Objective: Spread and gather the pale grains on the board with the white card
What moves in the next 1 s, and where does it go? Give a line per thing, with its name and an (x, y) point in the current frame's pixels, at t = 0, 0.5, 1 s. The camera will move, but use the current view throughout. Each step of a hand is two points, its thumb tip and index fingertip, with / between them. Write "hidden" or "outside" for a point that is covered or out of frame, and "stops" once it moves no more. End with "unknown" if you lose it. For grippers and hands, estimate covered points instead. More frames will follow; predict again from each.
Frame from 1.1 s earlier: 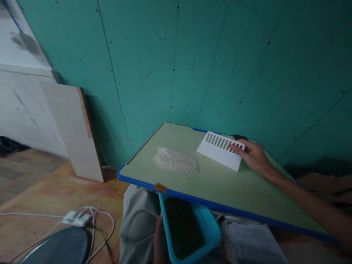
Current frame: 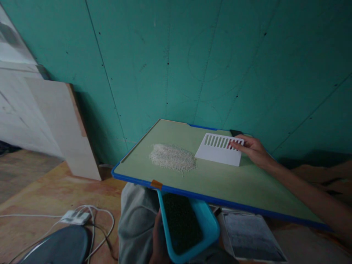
white slotted card: (220, 149) (225, 155) (227, 160)
right hand: (229, 142)/(230, 146) (235, 149)/(234, 152) (237, 152)/(236, 155)

